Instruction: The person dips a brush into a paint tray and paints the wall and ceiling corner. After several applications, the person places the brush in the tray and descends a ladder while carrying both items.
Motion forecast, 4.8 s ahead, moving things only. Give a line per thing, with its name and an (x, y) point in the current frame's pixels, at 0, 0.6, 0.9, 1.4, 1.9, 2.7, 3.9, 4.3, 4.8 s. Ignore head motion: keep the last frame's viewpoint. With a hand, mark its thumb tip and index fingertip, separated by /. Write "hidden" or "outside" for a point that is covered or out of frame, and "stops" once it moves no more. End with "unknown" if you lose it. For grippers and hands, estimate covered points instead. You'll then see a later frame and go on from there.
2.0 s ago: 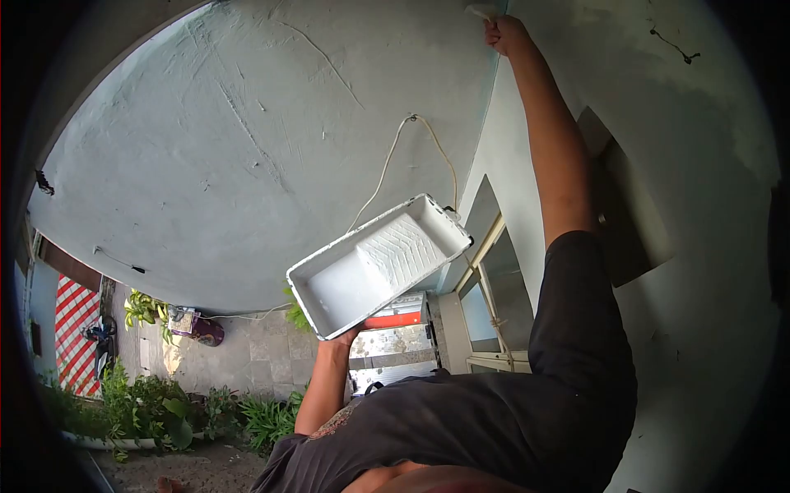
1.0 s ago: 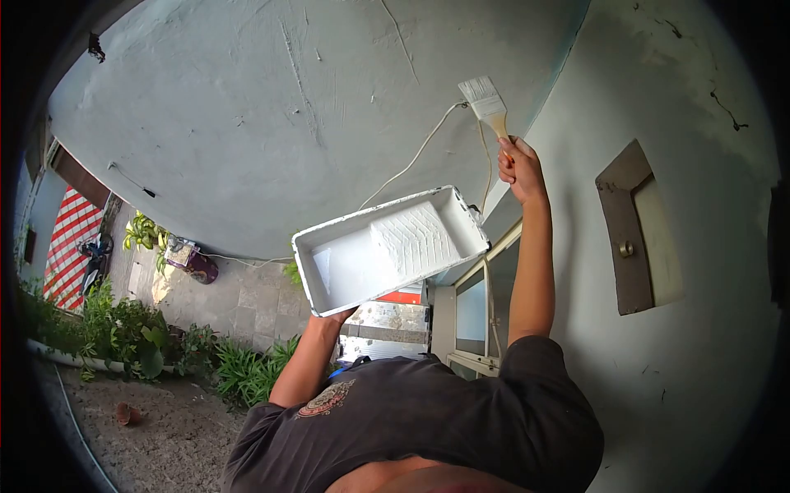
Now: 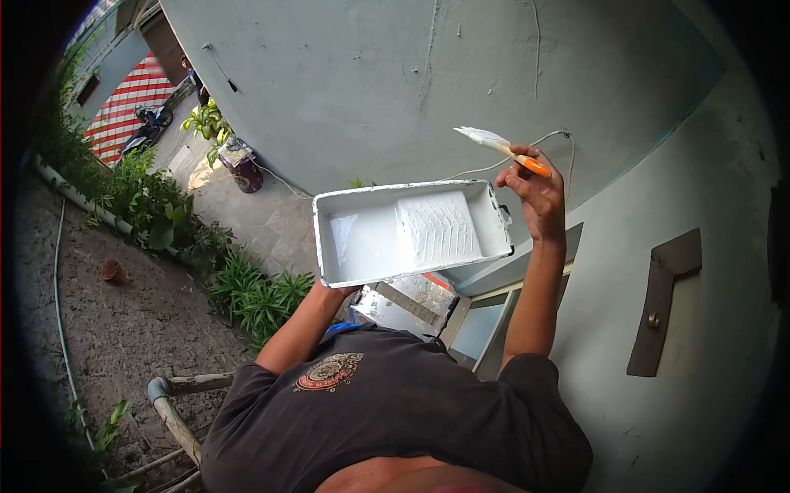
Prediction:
white paint tray: (410, 232) (408, 230) (420, 233) (397, 241) (392, 244) (398, 240) (403, 236) stops
paintbrush with orange-tipped handle: (504, 148) (455, 158) (415, 182) (346, 202) (347, 209) (471, 188) (608, 189) (632, 170) (657, 143)
left hand: (323, 217)/(372, 205) (320, 207)/(370, 198) (349, 206)/(393, 200) (312, 199)/(371, 191) (303, 202)/(364, 195) (342, 212)/(372, 206) (344, 218)/(367, 221) (344, 217)/(370, 221) (341, 222)/(367, 227)
right hand: (513, 174)/(512, 154) (473, 122)/(470, 130) (411, 147)/(429, 165) (326, 176)/(362, 183) (330, 187)/(363, 191) (532, 205)/(502, 193) (616, 195)/(613, 191) (636, 181)/(634, 175) (662, 160)/(661, 152)

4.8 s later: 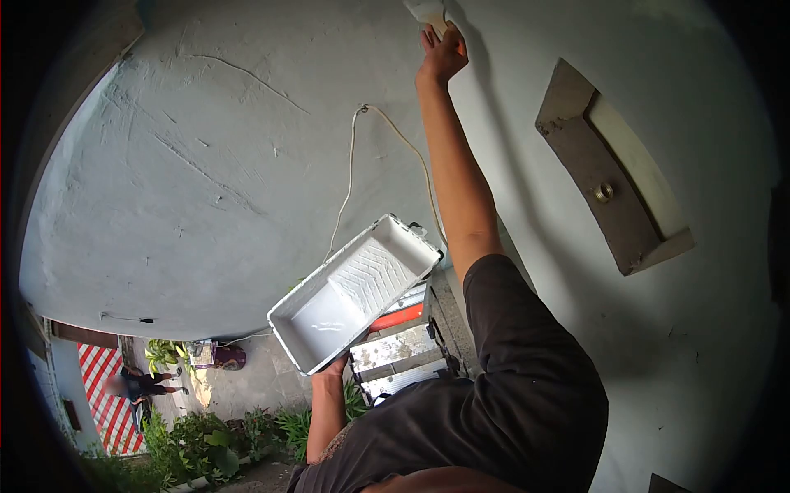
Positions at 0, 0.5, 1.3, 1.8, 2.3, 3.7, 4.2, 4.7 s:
white paint tray: (352, 292) (355, 294) (348, 298) (343, 301) (343, 299) (383, 311) (373, 344) (371, 332)
paintbrush with orange-tipped handle: (436, 21) (444, 128) (446, 128) (444, 60) (435, 74) (338, 273) (327, 364) (325, 370)
left hand: (300, 330)/(319, 312) (299, 328)/(317, 309) (299, 335)/(319, 314) (301, 336)/(317, 318) (303, 333)/(317, 315) (314, 340)/(329, 314) (312, 361)/(331, 330) (300, 354)/(326, 320)
right hand: (453, 29)/(447, 22) (453, 126)/(447, 126) (452, 123)/(450, 125) (459, 69)/(451, 64) (446, 69)/(445, 70) (331, 242)/(338, 225) (301, 355)/(326, 340) (302, 362)/(321, 347)

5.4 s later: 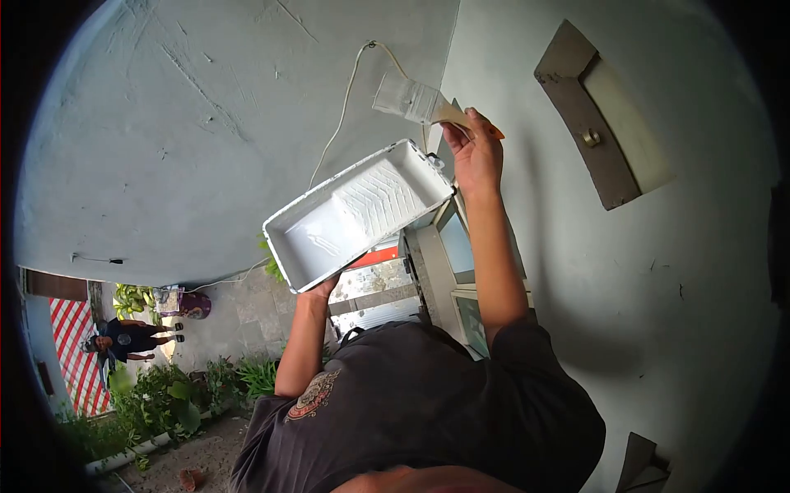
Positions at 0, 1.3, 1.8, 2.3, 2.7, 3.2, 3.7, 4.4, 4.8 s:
white paint tray: hidden (328, 212) (329, 210) (326, 209) (327, 209) (345, 214) (367, 220) (372, 244) (359, 251)
paintbrush with orange-tipped handle: (437, 108) hidden (443, 81) (460, 4) (447, 28) (438, 69) (440, 104) (359, 222) (338, 259)
right hand: (473, 111)/(466, 113) (487, 3)/(487, 0) (446, 83)/(446, 82) (468, 11)/(467, 8) (455, 30)/(453, 26) (448, 68)/(448, 68) (470, 86)/(464, 84) (360, 222)/(369, 205) (328, 251)/(336, 239)

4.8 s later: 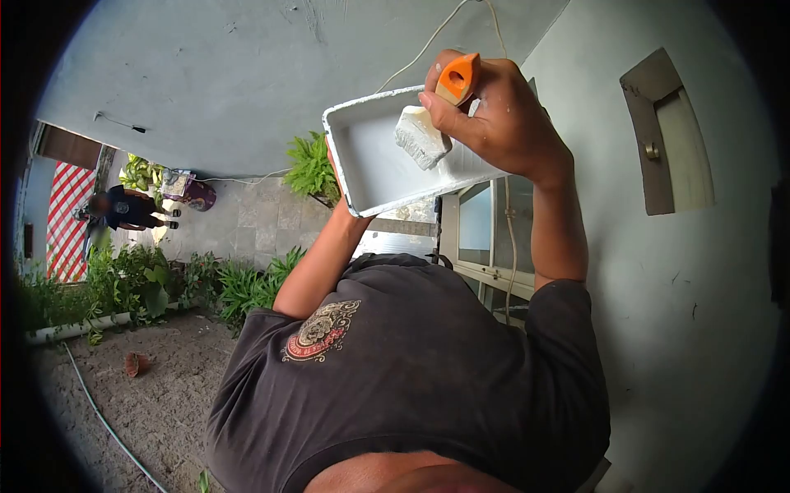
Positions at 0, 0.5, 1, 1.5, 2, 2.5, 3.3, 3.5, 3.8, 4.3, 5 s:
white paint tray: (426, 148) (431, 142) (418, 131) (410, 108) (393, 104) (398, 101) (406, 102) (409, 106) (409, 111) (404, 113) (419, 137)
paintbrush with orange-tipped handle: (432, 120) (384, 142) (464, 98) (591, 2) outside outside outside outside outside outside (526, 61)
left hand: (354, 125)/(410, 110) (334, 130)/(398, 111) (369, 132)/(392, 120) (349, 113)/(379, 102) (342, 112)/(370, 102) (349, 106)/(376, 97) (358, 105)/(383, 97) (357, 107)/(381, 99) (357, 114)/(381, 107) (352, 120)/(373, 113) (350, 141)/(379, 134)
right hand: (427, 107)/(438, 101) (375, 134)/(389, 126) (489, 77)/(487, 84) (610, 26)/(605, 25) outside unknown

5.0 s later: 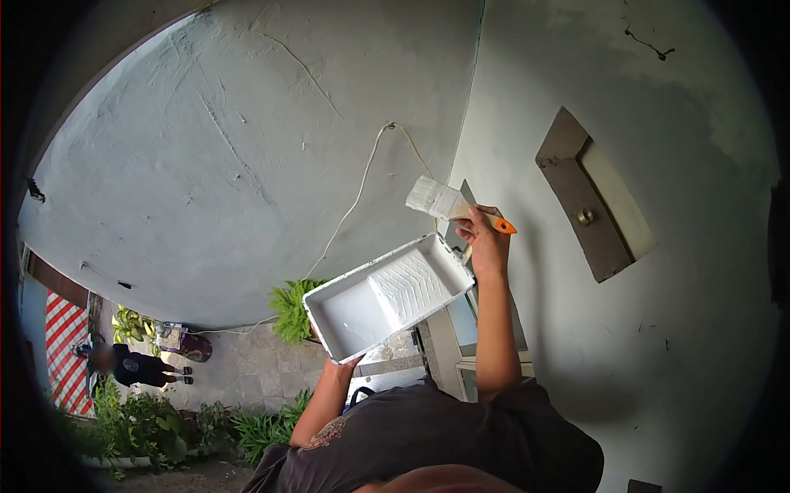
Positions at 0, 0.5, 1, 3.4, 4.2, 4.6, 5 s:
white paint tray: (386, 297) (383, 307) (395, 323) hidden hidden hidden hidden
paintbrush with orange-tipped handle: (457, 207) (413, 234) (355, 308) hidden hidden outside (410, 5)
right hand: (473, 208)/(477, 208) (425, 212)/(427, 212) (342, 311)/(349, 300) outside unknown

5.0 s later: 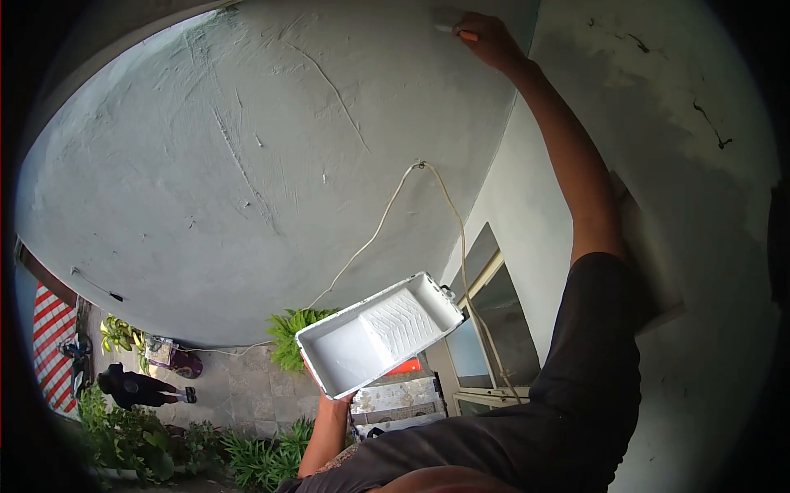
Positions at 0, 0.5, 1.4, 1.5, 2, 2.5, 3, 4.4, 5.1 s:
paintbrush with orange-tipped handle: (456, 32) (456, 49) (455, 80) (456, 59) (461, 70) (465, 89) (468, 107) (493, 312) (428, 381)
right hand: (459, 30)/(457, 28) outside (464, 77)/(461, 75) (464, 62)/(463, 60) (467, 85)/(461, 78) (490, 7)/(488, 2) (477, 105)/(473, 103) (496, 300)/(504, 301) (416, 378)/(427, 365)

